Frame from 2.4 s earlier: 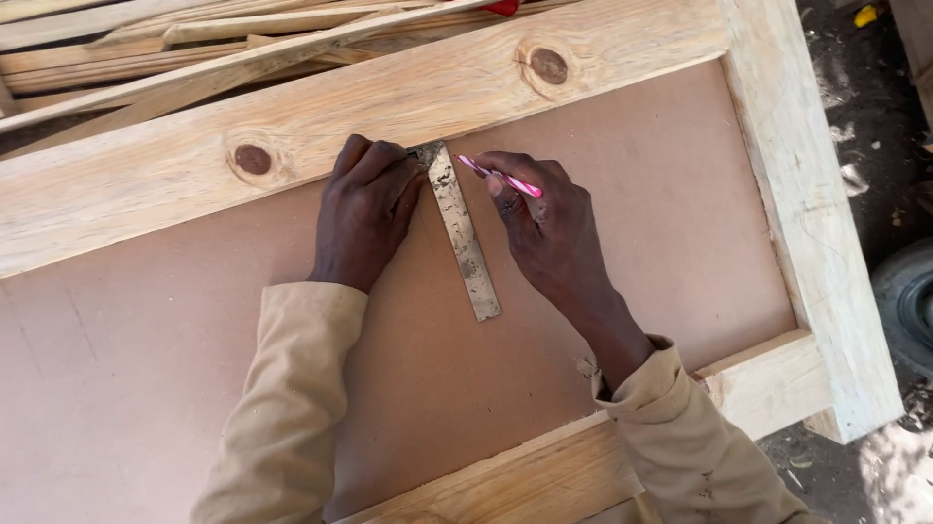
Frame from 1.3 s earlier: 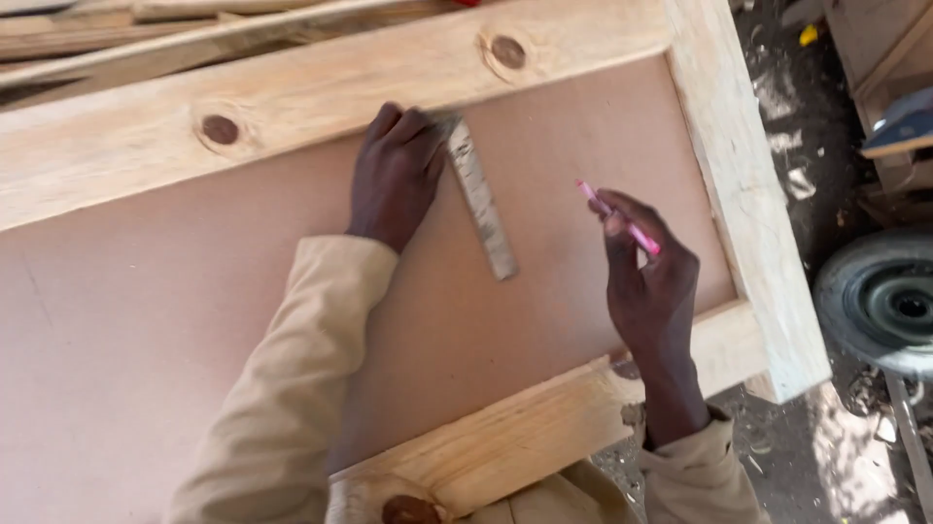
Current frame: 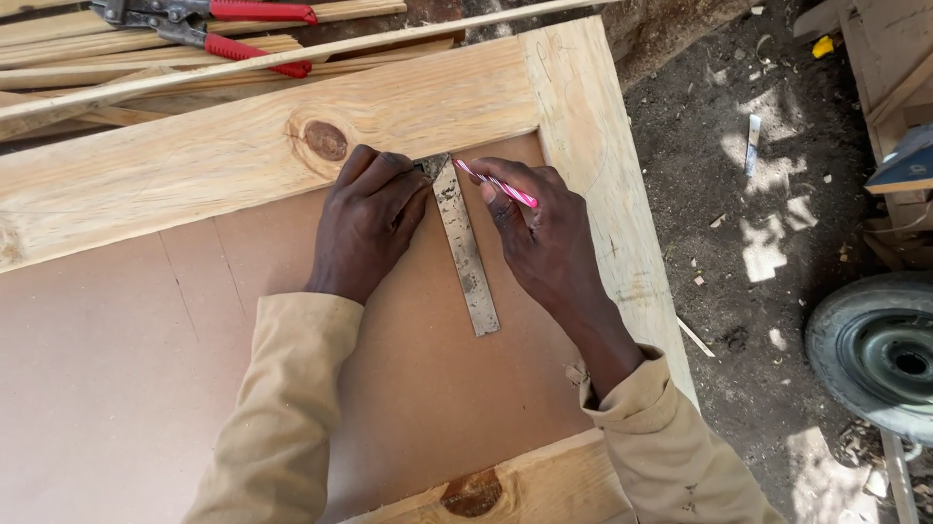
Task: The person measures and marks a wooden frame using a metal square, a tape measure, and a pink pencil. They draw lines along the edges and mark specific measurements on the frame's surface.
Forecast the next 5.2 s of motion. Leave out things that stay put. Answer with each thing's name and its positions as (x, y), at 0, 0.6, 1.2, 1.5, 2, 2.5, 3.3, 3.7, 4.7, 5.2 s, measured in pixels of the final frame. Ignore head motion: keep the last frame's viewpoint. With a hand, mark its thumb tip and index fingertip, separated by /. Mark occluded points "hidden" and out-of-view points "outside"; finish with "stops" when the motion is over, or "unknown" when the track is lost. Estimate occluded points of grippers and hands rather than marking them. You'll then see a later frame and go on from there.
metal try square: (459, 236) (468, 305) (518, 363) (515, 388) (517, 395) (513, 394) (277, 469) (249, 491) (235, 502) outside
pink striped pencil: (496, 183) (655, 303) (650, 417) (632, 465) (604, 493) (579, 472) outside outside outside outside
left hand: (430, 180)/(425, 182) (412, 275)/(401, 259) (528, 459)/(520, 431) (500, 465)/(509, 459) (493, 468)/(512, 464) (487, 470)/(510, 464) outside outside outside outside
right hand: (488, 184)/(469, 164) (636, 296)/(607, 270) (643, 426)/(619, 383) (625, 463)/(600, 436) (594, 493)/(576, 464) (576, 476)/(558, 447) outside outside outside outside

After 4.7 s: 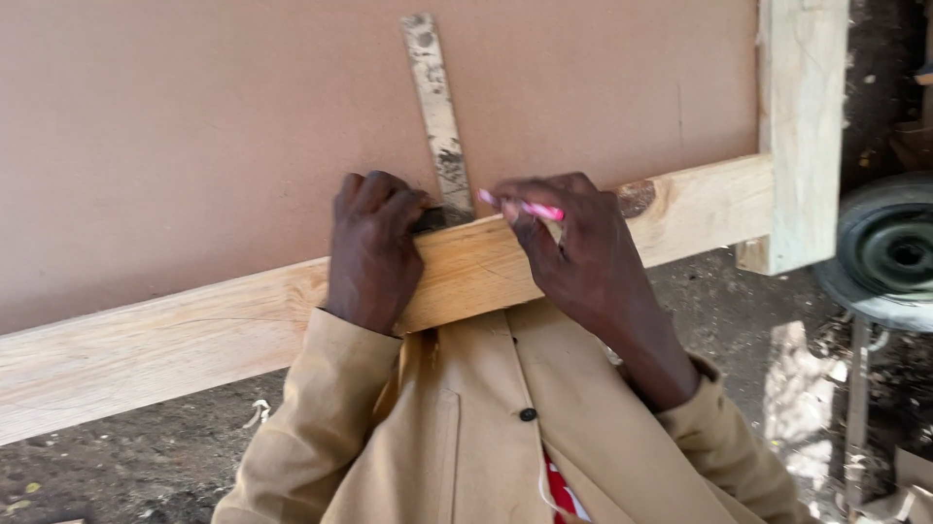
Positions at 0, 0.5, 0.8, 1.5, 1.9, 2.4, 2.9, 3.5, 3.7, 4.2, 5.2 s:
metal try square: (440, 125) (372, 145) (369, 150) (364, 150) (307, 170) outside outside outside outside outside outside
pink striped pencil: (522, 205) (488, 210) (448, 221) (380, 194) (426, 261) (332, 291) outside outside outside outside outside
left hand: (393, 232)/(428, 202) (327, 248)/(364, 223) (320, 256)/(362, 228) (329, 256)/(360, 240) (269, 273)/(296, 257) outside outside outside outside outside outside
right hand: (511, 208)/(488, 191) (473, 215)/(456, 187) (432, 229)/(417, 199) (358, 202)/(355, 162) (403, 262)/(407, 234) (310, 297)/(311, 262) outside outside outside outside outside

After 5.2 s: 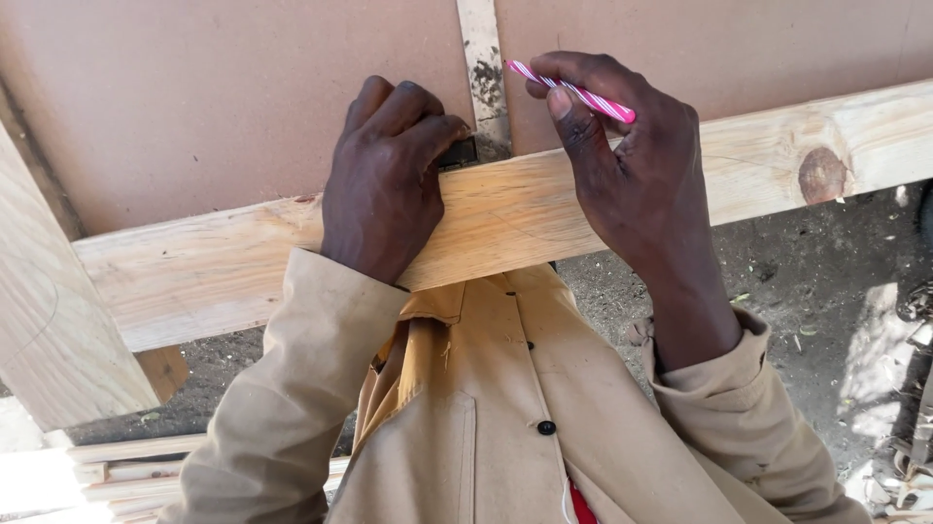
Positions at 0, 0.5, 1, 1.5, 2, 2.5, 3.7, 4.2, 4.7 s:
metal try square: (483, 61) (470, 20) outside (103, 137) (78, 146) (78, 152) (23, 142) (94, 144) outside
pink striped pencil: (571, 92) (580, 113) (417, 62) (286, 170) (254, 163) (244, 167) (6, 183) (233, 165) (647, 88)
left hand: (415, 148)/(461, 130) (420, 138)/(453, 134) (324, 75)/(273, 64) (251, 256)/(213, 222) (223, 260)/(192, 224) (233, 263)/(203, 227) (246, 265)/(196, 225) outside outside
right hand: (550, 90)/(530, 70) (561, 113)/(534, 111) (377, 63)/(365, 29) (276, 199)/(258, 187) (244, 195)/(243, 180) (239, 198)/(237, 186) outside/(74, 197) (236, 216)/(229, 175) (614, 96)/(623, 98)

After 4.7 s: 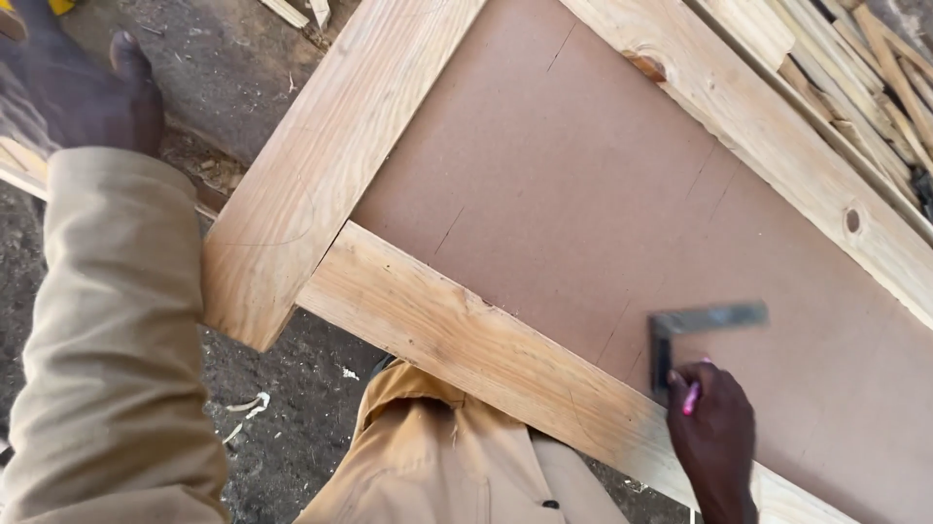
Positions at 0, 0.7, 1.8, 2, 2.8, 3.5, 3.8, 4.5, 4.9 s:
metal try square: (691, 323) (783, 411) hidden hidden hidden hidden hidden hidden hidden
pink striped pencil: (695, 389) (818, 364) (686, 83) (640, 15) outside outside outside outside outside
yellow tape measure: (44, 6) (517, 260) (568, 244) (522, 229) (548, 193) (567, 147) (566, 143) stops
left hand: (131, 40)/outside (443, 256)/(460, 203) (573, 234)/(532, 206) (522, 226)/(490, 198) (485, 150)/(473, 170) (515, 99)/(522, 111) (531, 66)/(534, 77) (544, 56)/(546, 61) (545, 57)/(546, 58)
right hand: (677, 380)/(676, 382) (797, 364)/(764, 351) (661, 122)/(649, 129) (627, 29)/(619, 50) outside outside outside (592, 14)/(580, 13) (592, 14)/(577, 16)

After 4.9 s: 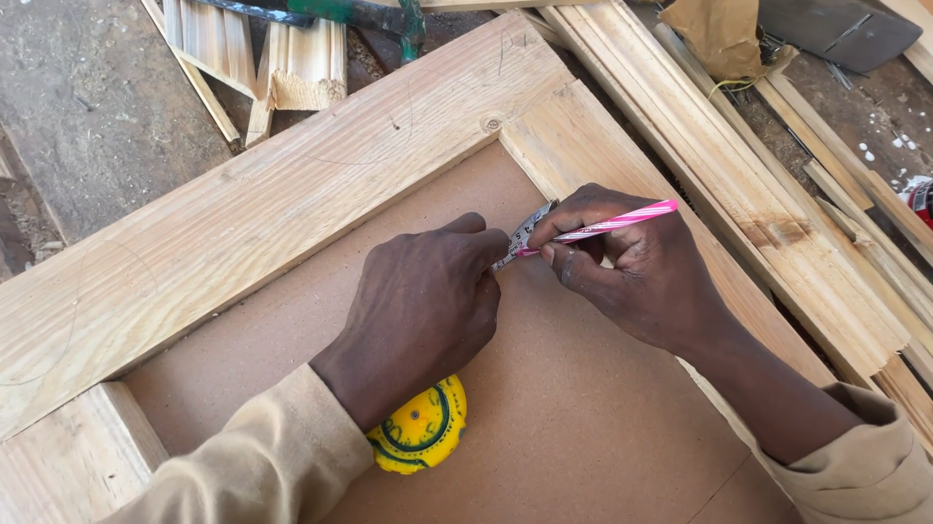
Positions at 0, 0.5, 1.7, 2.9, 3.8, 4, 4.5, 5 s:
pink striped pencil: (598, 229) (595, 227) (600, 231) (597, 247) (559, 238) (558, 241) (560, 244) (565, 235)
yellow tape measure: (417, 422) (417, 419) (421, 419) (411, 506) outside outside outside outside
left hand: (479, 276)/(484, 277) (481, 276)/(486, 274) (481, 276)/(480, 279) (435, 354)/(412, 362) (247, 452)/(190, 504) (243, 453)/(189, 497) (235, 459)/(185, 518) (246, 445)/(204, 473)
right hand: (544, 248)/(525, 243) (546, 246)/(527, 243) (551, 253)/(529, 249) (545, 234)/(521, 217) (500, 254)/(500, 263) (502, 256)/(494, 257) (503, 255)/(491, 256) (509, 252)/(492, 244)

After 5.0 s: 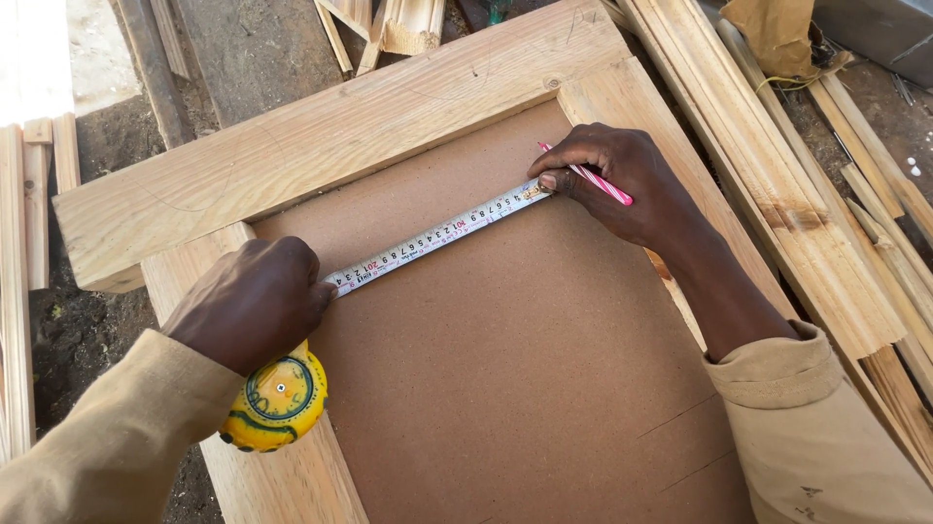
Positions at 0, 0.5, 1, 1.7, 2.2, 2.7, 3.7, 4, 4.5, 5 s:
pink striped pencil: (586, 175) (591, 196) (392, 287) (381, 293) (378, 292) outside outside outside (872, 403) (826, 437)
yellow tape measure: (277, 394) (306, 391) (314, 395) (313, 398) (308, 398) (310, 419) outside outside outside outside
left hand: (323, 291)/(292, 304) (330, 296)/(317, 292) (316, 293)/(322, 296) (311, 288)/(322, 294) (307, 297)/(318, 298) (311, 325)/(332, 314) outside (527, 512)/outside (627, 438)/(614, 430) (663, 430)/(655, 422)
right hand: (540, 181)/(528, 176) (506, 191)/(493, 207) (351, 301)/(341, 292) (344, 310)/(334, 304) (343, 308)/(331, 303) outside outside (881, 461)/(813, 420) (795, 405)/(779, 386) (768, 435)/(754, 424)

